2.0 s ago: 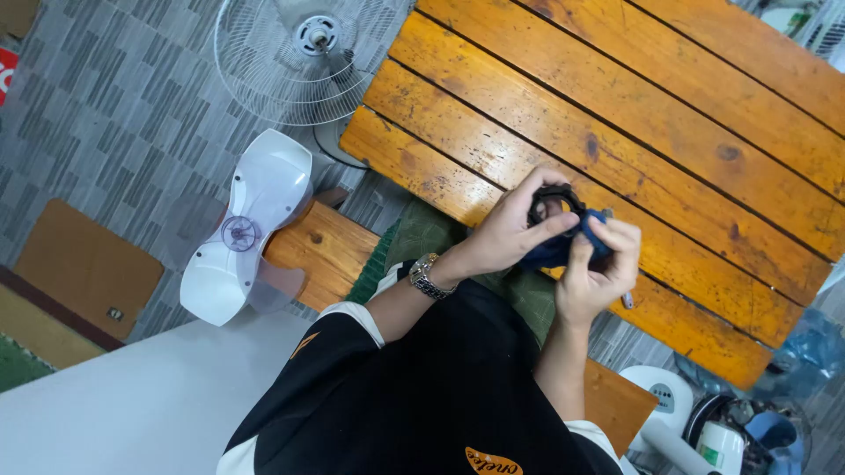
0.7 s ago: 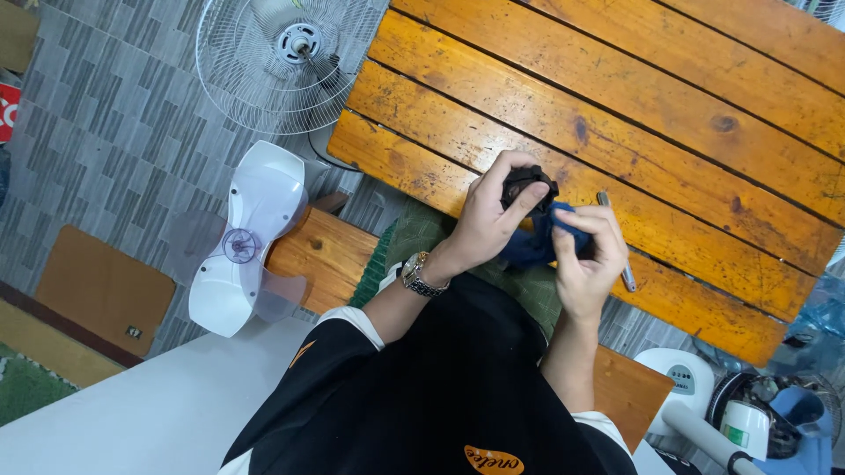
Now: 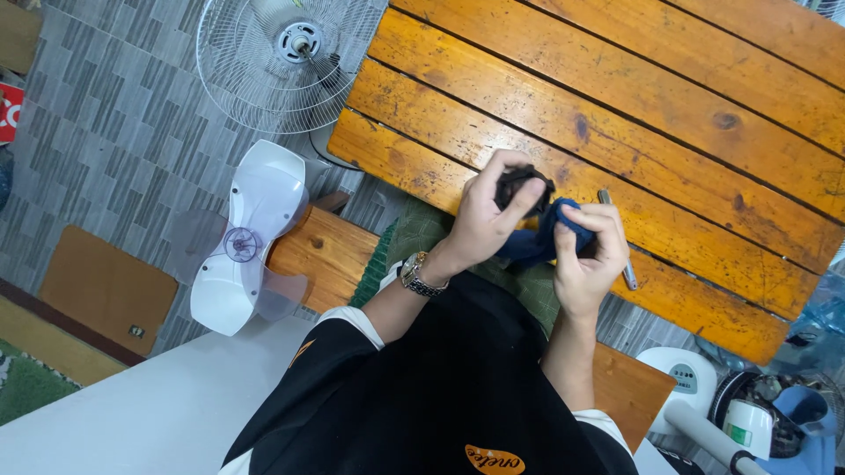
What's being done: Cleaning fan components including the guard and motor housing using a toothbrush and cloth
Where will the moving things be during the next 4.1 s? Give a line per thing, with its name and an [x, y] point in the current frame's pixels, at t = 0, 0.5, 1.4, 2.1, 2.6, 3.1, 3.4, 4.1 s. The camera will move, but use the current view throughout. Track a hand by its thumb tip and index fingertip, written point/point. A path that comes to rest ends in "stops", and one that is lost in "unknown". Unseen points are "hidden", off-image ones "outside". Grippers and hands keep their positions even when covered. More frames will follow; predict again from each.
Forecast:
black plastic fan lock ring: [524, 190] [511, 179] [554, 207] [553, 194] [561, 207] [533, 187] [540, 194] [564, 213]
dark blue cloth: [552, 234] [537, 231] [575, 235] [561, 235] [568, 237] [556, 235] [560, 233] [584, 218]
left hand: [539, 180]/[531, 167] [519, 167]/[515, 161] [544, 218]/[539, 209] [557, 209]/[538, 189] [563, 219]/[547, 201] [532, 196]/[519, 182] [509, 184]/[530, 192] [554, 230]/[560, 206]
right hand: [560, 217]/[566, 209] [541, 220]/[545, 213] [582, 219]/[595, 219] [570, 213]/[580, 212] [581, 215]/[589, 209] [581, 220]/[586, 215] [576, 220]/[581, 212] [594, 205]/[596, 198]

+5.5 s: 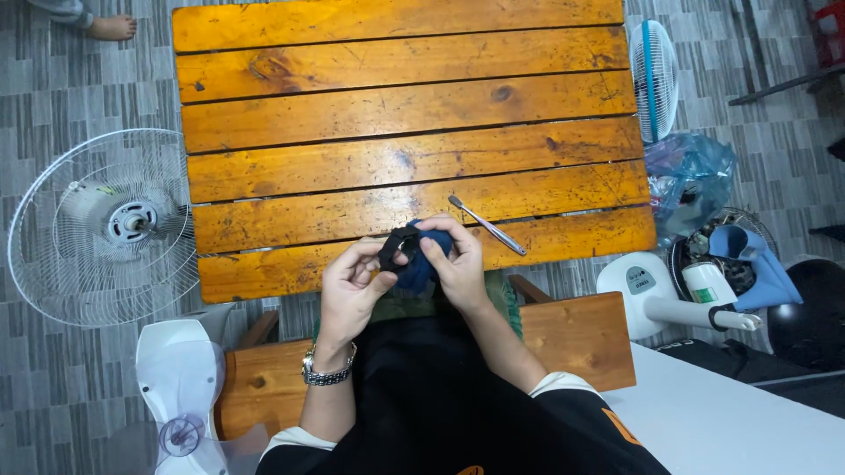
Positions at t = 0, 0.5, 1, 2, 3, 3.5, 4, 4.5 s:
black plastic fan lock ring: [399, 248] [395, 247] [387, 242] [362, 226] [342, 223] [337, 225] [325, 233] [339, 229]
dark blue cloth: [424, 257] [425, 253] [416, 262] [405, 238] [379, 266] [375, 262] [379, 254] [379, 265]
left hand: [398, 271]/[394, 248] [404, 272]/[397, 245] [395, 265]/[383, 242] [347, 249]/[359, 229] [342, 252]/[342, 238] [338, 251]/[337, 236] [328, 255]/[330, 240] [357, 247]/[348, 239]
right hand: [423, 236]/[419, 227] [431, 232]/[431, 221] [420, 243]/[416, 236] [406, 235]/[408, 206] [380, 256]/[377, 243] [377, 250]/[372, 238] [378, 241]/[375, 229] [374, 250]/[372, 239]

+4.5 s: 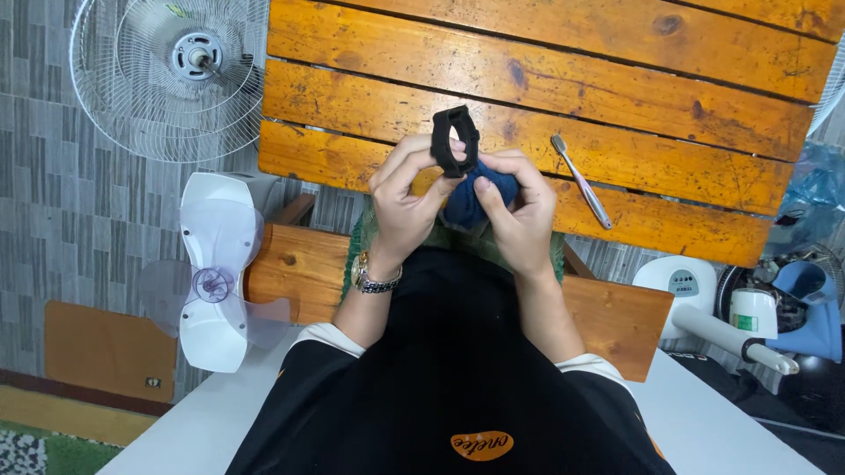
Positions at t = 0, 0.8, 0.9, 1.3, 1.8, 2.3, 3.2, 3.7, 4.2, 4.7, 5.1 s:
black plastic fan lock ring: [454, 140] [467, 141] [464, 139] [481, 149] [473, 148] [473, 149] [483, 147] [479, 141] [496, 165] stops
dark blue cloth: [477, 194] [491, 180] [487, 186] [505, 170] [496, 180] [501, 196] [501, 192] [498, 193] [519, 183] [512, 191] [513, 181]
left hand: [467, 168]/[460, 155] [466, 164]/[469, 153] [461, 162]/[464, 148] [483, 174]/[485, 165] [478, 173]/[473, 156] [473, 171]/[482, 129] [490, 174]/[497, 132] [487, 169]/[476, 120] [502, 189]/[495, 135] [482, 178]/[473, 135] [488, 187]/[470, 139]
right hand: [478, 176]/[478, 162] [484, 165]/[480, 153] [478, 175]/[474, 164] [501, 151]/[497, 134] [492, 164]/[481, 150] [497, 175]/[486, 167] [500, 167]/[492, 160] [498, 174]/[488, 166] [529, 161]/[534, 140] [505, 182]/[506, 175] [511, 156]/[508, 149]

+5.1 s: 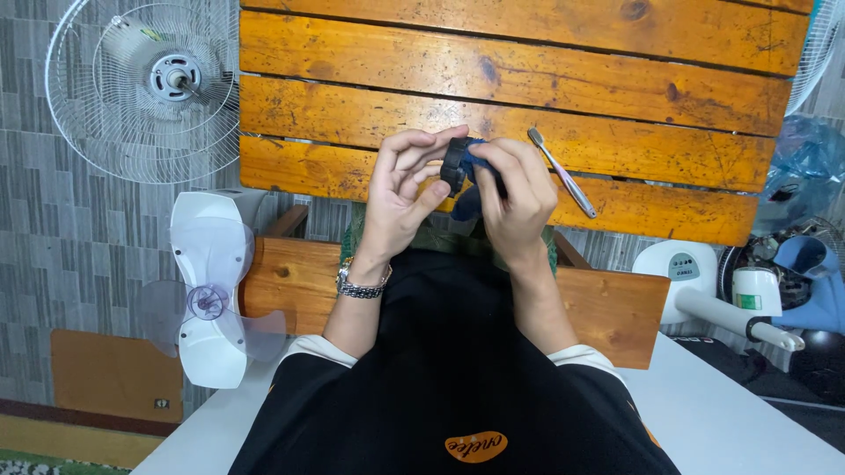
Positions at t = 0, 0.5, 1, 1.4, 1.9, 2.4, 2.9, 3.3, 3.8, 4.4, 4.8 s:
black plastic fan lock ring: [457, 164] [449, 147] [453, 163] [464, 167] [441, 154] [446, 163] [456, 159] [463, 164] [446, 166] [462, 178] [466, 174]
dark blue cloth: [481, 178] [468, 194] [480, 184] [488, 183] [477, 192] [476, 177] [479, 200] [488, 198] [478, 190] [496, 178] [479, 205]
left hand: [455, 185]/[434, 140] [443, 169]/[422, 131] [447, 181]/[432, 141] [458, 189]/[443, 147] [430, 178]/[412, 136] [440, 183]/[422, 143] [460, 182]/[441, 151] [468, 187]/[447, 145] [445, 190]/[419, 145] [462, 201]/[440, 149] [469, 194]/[448, 144]
right hand: [477, 153]/[473, 147] [454, 181]/[449, 177] [477, 165]/[474, 159] [481, 159]/[479, 155] [468, 179]/[466, 174] [471, 158]/[467, 154] [469, 181]/[464, 176] [481, 173]/[478, 169] [469, 173]/[467, 170] [490, 155]/[487, 153] [473, 183]/[471, 178]

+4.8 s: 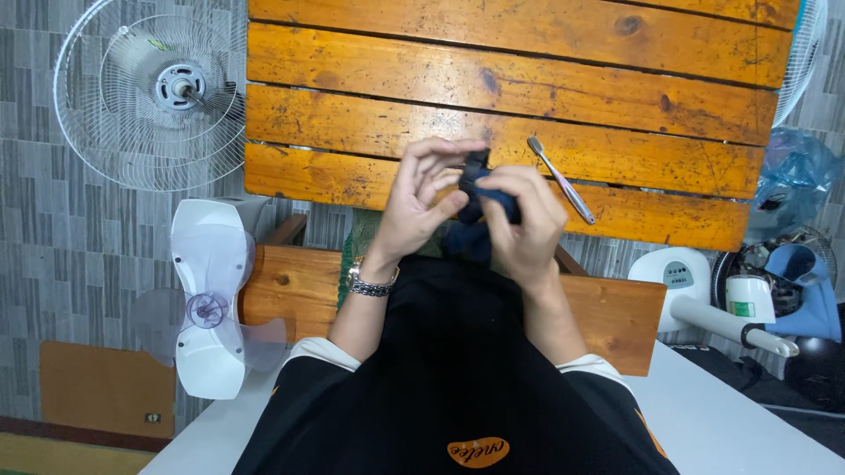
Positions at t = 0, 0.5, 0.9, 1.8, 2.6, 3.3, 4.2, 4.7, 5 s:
black plastic fan lock ring: [473, 178] [456, 194] [441, 228] [480, 256] [465, 250] [477, 161] [498, 143] [490, 140] [479, 138]
dark blue cloth: [486, 208] [477, 234] [462, 261] [501, 292] [498, 256] [515, 193] [525, 160] [508, 176] [506, 157]
left hand: [476, 198]/[455, 150] [456, 219]/[430, 175] [441, 251]/[408, 202] [477, 279]/[450, 231] [462, 276]/[431, 225] [474, 191]/[443, 136] [501, 167]/[473, 119] [489, 163]/[465, 115] [478, 161]/[450, 113]
right hand: [480, 187]/[478, 182] [467, 216]/[462, 213] [454, 248]/[450, 243] [493, 257]/[493, 258] [492, 230]/[492, 228] [503, 175]/[503, 172] [523, 136]/[523, 134] [494, 156]/[493, 153] [503, 139]/[503, 134]

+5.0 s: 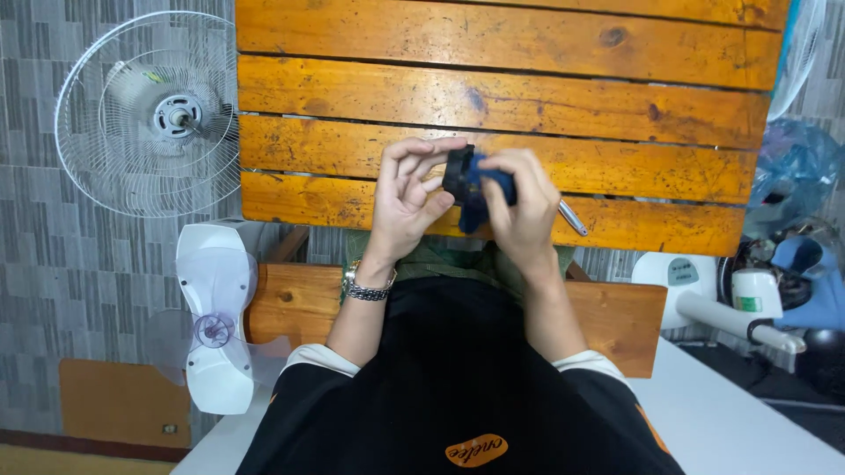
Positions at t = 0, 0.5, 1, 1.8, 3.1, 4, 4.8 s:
black plastic fan lock ring: [458, 173] [465, 178] [460, 172] [462, 179] [468, 190] [483, 199] [495, 199]
dark blue cloth: [486, 189] [489, 191] [486, 192] [484, 189] [493, 204] [483, 221] [485, 226]
left hand: [458, 196]/[429, 150] [466, 205]/[436, 151] [462, 196]/[433, 147] [459, 204]/[432, 151] [472, 220]/[434, 162] [488, 226]/[470, 167] [480, 218]/[446, 162]
right hand: [483, 171]/[482, 168] [487, 168]/[485, 165] [486, 174]/[483, 171] [481, 162]/[479, 160] [481, 187]/[503, 179] [499, 200]/[524, 176] [504, 194]/[529, 177]

